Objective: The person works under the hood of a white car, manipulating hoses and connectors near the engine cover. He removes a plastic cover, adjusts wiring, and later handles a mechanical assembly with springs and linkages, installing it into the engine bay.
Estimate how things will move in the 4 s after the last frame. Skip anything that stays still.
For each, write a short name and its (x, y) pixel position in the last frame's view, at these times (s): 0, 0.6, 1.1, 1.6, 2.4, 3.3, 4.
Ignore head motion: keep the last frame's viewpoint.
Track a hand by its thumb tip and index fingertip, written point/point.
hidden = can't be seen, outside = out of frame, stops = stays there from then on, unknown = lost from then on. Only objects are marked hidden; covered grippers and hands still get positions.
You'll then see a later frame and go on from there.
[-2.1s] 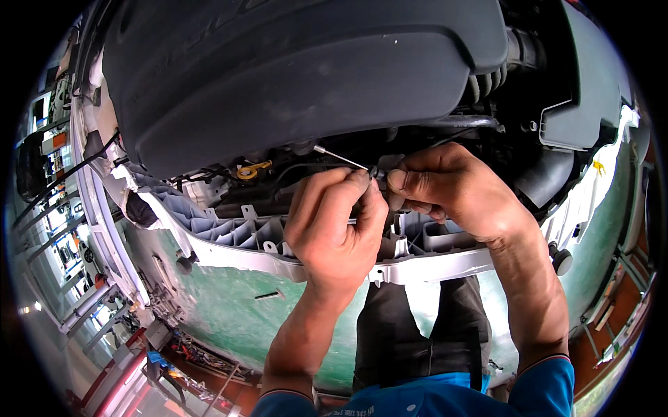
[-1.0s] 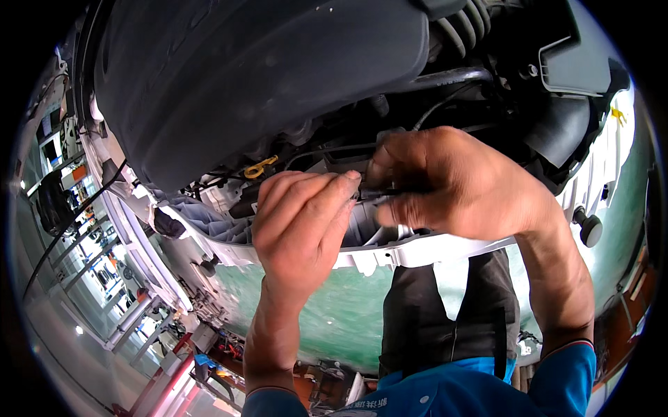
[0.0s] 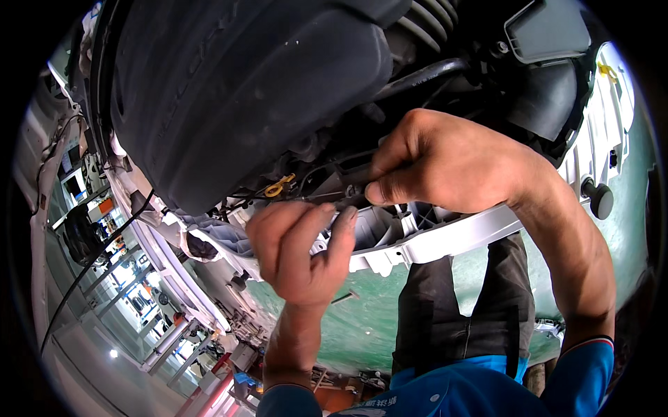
black cable with metal wire end: (357, 192) (360, 192) (360, 193) (363, 196) (365, 196) (366, 204) (366, 208)
left hand: (349, 207)/(329, 201) (351, 205)/(336, 196) (347, 207)/(338, 197) (352, 209)/(347, 207) (348, 223)/(334, 215) (356, 217)/(353, 211) (356, 222)/(354, 216)
right hand: (378, 197)/(381, 193) (377, 202)/(378, 196) (380, 203)/(386, 198) (384, 201)/(398, 199) (389, 201)/(408, 198) (390, 208)/(401, 197) (394, 206)/(402, 202)

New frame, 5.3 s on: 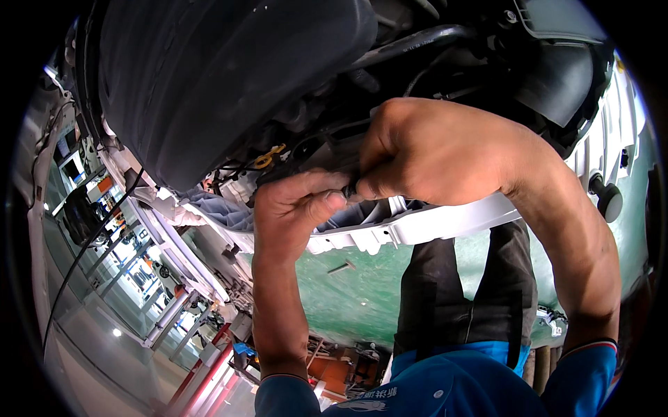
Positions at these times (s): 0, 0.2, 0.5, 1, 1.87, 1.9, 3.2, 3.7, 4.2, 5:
black cable with metal wire end: (350, 190) (349, 193) (352, 194) (353, 198) (368, 226) (370, 226) (371, 215) (494, 158) stops
left hand: (340, 199)/(342, 177) (344, 205)/(339, 184) (354, 202)/(341, 186) (354, 203)/(344, 185) (373, 238)/(361, 236) (372, 233)/(360, 236) (356, 218)/(354, 195) (378, 168)/(361, 140) (429, 132)/(428, 89) (486, 148)/(484, 63)
right hand: (370, 190)/(383, 188) (368, 190)/(378, 189) (370, 194)/(380, 188) (370, 202)/(384, 195) (385, 224)/(389, 218) (385, 225)/(391, 219) (419, 224)/(422, 198) (607, 191)/(604, 155) (594, 175)/(597, 148) unknown

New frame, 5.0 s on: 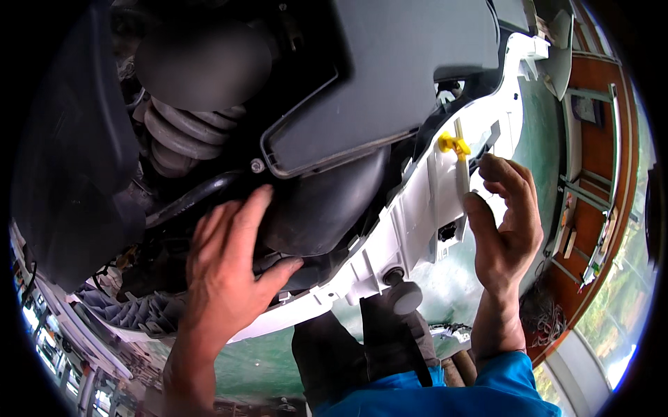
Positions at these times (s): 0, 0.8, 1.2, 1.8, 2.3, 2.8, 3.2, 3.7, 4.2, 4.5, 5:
left hand: (281, 258)/(267, 189) (265, 234)/(269, 195) (273, 232)/(269, 193) (284, 240)/(271, 201) (282, 252)/(272, 214) (283, 250)/(275, 211) (275, 224)/(270, 192) (283, 212)/(277, 197) (275, 223)/(288, 198) (284, 215)/(294, 189) (280, 230)/(284, 214)
right hand: (469, 199)/(482, 160) (477, 152)/(482, 117) (469, 169)/(462, 170) (460, 174)/(451, 174) (486, 126)/(477, 105) (454, 179)/(441, 144) (459, 164)/(442, 140) (480, 118)/(449, 93) (358, 181)/(277, 178) (360, 184)/(287, 170) (343, 201)/(270, 185)

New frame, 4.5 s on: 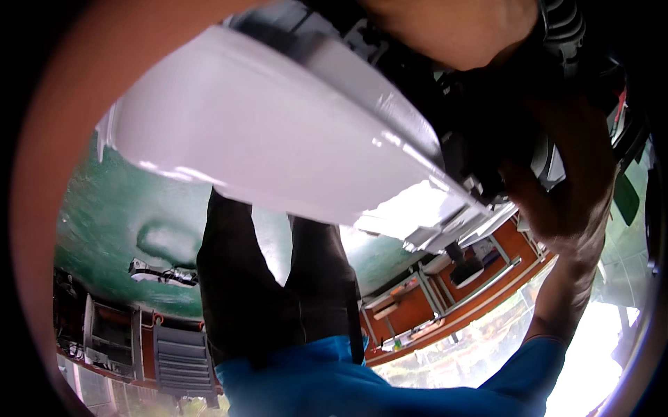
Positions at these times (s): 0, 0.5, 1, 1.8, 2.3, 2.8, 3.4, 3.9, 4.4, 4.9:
black cable with metal wire end: hidden hidden hidden (507, 194) (482, 188) (467, 191) (445, 201) (423, 210) (407, 197) (359, 163)
left hand: (430, 85)/(445, 82) (385, 82)/(396, 78) (386, 138)/(387, 119) (492, 208)/(516, 180) (448, 215)/(491, 189) (391, 202)/(447, 182) (406, 236)/(450, 203) (394, 243)/(428, 198) (397, 218)/(421, 190) (367, 213)/(361, 146)
right hand: (517, 163)/(518, 95) (511, 159)/(529, 91) (545, 152)/(590, 111) (543, 184)/(567, 172) (512, 189)/(523, 179) (518, 187)/(521, 172) (515, 231)/(523, 217) (507, 221)/(513, 212) (510, 219)/(513, 209) (471, 163)/(465, 145)

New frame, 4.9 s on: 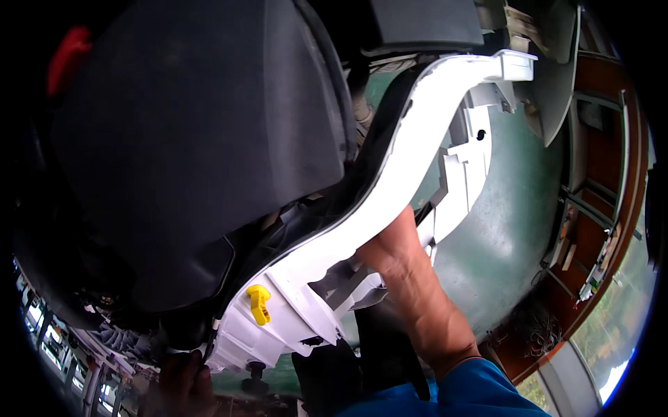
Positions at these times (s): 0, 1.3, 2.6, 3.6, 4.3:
black cable with metal wire end: (210, 344) (242, 358) (235, 343) (219, 356) (209, 354)
left hand: (200, 368)/(190, 352) (216, 376)/(211, 361) (219, 364)/(212, 350) (208, 369)/(202, 358) (188, 359)/(192, 350)
right hand: (369, 174)/(340, 172) (403, 173)/(377, 177) (268, 313)/(269, 255) (265, 309)/(251, 279) (248, 341)/(236, 341)

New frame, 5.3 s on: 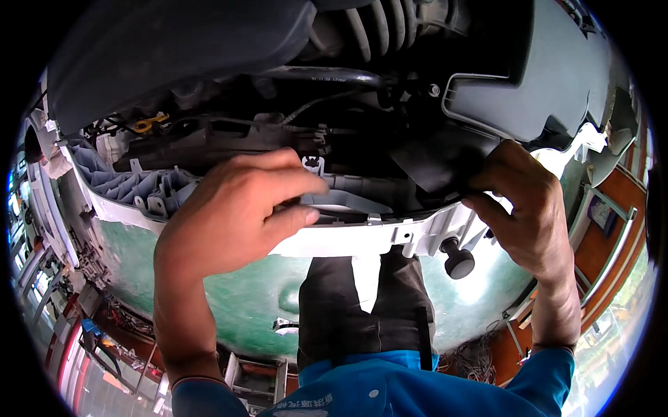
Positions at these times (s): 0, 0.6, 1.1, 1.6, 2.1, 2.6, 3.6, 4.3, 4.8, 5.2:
black cable with metal wire end: (355, 217) (364, 227) (376, 227) (371, 225) (438, 214) (434, 209) (440, 206) (441, 207) (449, 203) (448, 199)
left hand: (304, 209)/(320, 192) (306, 242)/(325, 225) (307, 221)/(329, 207) (299, 219)/(325, 206) (415, 231)/(411, 213) (421, 213)/(399, 221) (411, 212)/(393, 211) (419, 208)/(399, 212) (424, 214)/(394, 219) (426, 210)/(400, 216)
right hand: (474, 197)/(474, 188) (474, 197)/(476, 189) (475, 214)/(484, 200) (465, 207)/(480, 200) (472, 209)/(479, 197) (467, 194)/(476, 188) (491, 189)/(515, 154) (489, 180)/(511, 159) (488, 185)/(493, 171) (481, 174)/(492, 166)

